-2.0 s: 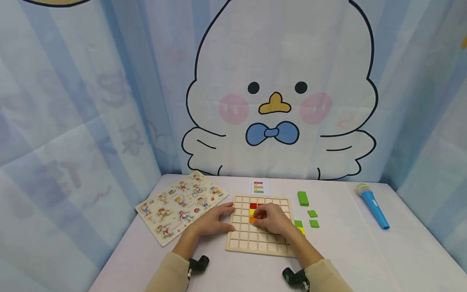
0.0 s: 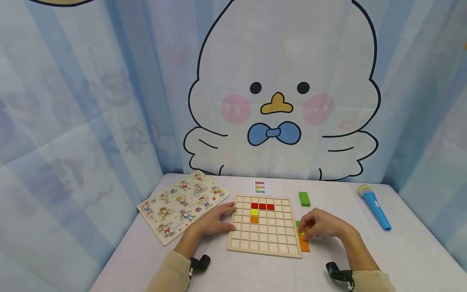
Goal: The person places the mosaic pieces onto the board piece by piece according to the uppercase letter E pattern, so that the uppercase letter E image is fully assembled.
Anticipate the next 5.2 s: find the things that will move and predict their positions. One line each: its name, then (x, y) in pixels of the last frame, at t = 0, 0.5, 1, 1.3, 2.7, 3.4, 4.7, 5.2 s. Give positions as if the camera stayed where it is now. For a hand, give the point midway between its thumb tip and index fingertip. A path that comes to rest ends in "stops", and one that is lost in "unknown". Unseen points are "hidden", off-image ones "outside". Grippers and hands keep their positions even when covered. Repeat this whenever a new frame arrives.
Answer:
orange square tile: (302, 238) (302, 239) (303, 238) (304, 239) (284, 215) (267, 212) (263, 220) (263, 220)
right hand: (301, 233) (303, 236) (304, 237) (306, 238) (283, 210) (268, 210) (265, 221) (271, 215)

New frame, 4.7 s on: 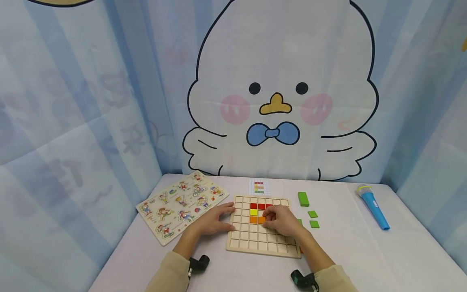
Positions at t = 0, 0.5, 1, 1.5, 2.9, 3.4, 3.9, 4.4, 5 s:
orange square tile: (304, 248) (304, 248) (304, 248) (304, 248) (303, 246) (303, 243) (308, 235) (290, 216) (278, 211)
right hand: (264, 221) (270, 215) (284, 216) (291, 218) (304, 245) (303, 242) (300, 230) (291, 214) (280, 210)

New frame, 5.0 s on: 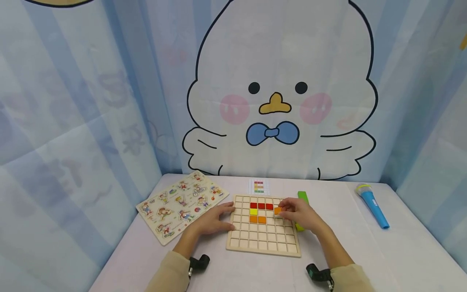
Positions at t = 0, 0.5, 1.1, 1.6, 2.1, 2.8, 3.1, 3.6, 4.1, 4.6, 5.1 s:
orange square tile: (278, 211) (271, 220) stops
yellow square tile: (300, 229) (300, 229) (300, 229) (300, 229) (300, 229) (300, 228) (300, 228) (300, 230) (298, 225) (275, 216) (259, 220)
right hand: (280, 209) (273, 219) (273, 220) (283, 211) (295, 216) (300, 228) (300, 229) (299, 226) (296, 221) (277, 215) (260, 221)

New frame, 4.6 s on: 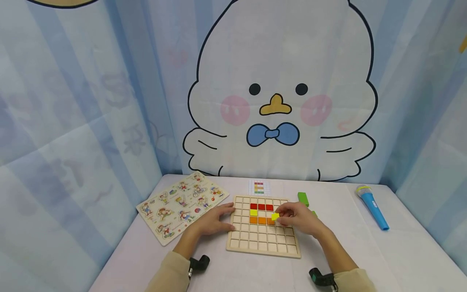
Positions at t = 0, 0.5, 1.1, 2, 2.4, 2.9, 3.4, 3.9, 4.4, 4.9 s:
yellow square tile: (275, 217) (259, 221) (254, 227) stops
green square tile: (297, 220) (297, 220) (297, 220) (297, 220) (297, 220) (297, 220) (297, 220) (297, 221) (298, 221) (288, 213)
right hand: (277, 216) (261, 222) (255, 226) (263, 216) (277, 208) (291, 207) (298, 217) (298, 221) (298, 218) (288, 210)

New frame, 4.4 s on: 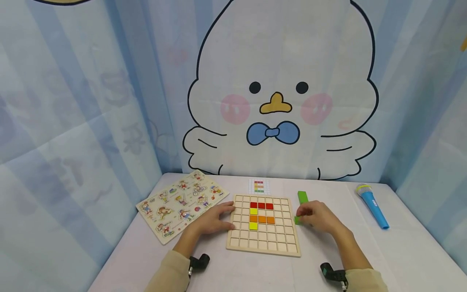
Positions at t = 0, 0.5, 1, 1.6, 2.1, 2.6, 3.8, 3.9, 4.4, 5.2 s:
green square tile: (298, 220) (288, 212) (276, 213) (261, 218) (254, 233) stops
right hand: (298, 217) (288, 209) (277, 212) (261, 218) (254, 233) (254, 234) (283, 207) (287, 208) (301, 214) (313, 222)

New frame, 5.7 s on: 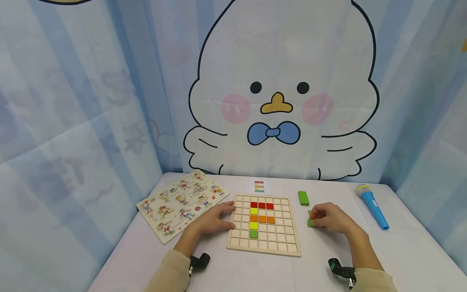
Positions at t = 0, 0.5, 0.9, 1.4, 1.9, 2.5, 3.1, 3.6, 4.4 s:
green square tile: (310, 222) (300, 212) (287, 212) (271, 221) (265, 230) (262, 235) stops
right hand: (311, 221) (300, 209) (287, 208) (271, 220) (265, 230) (264, 234) (276, 209) (302, 206) (311, 212)

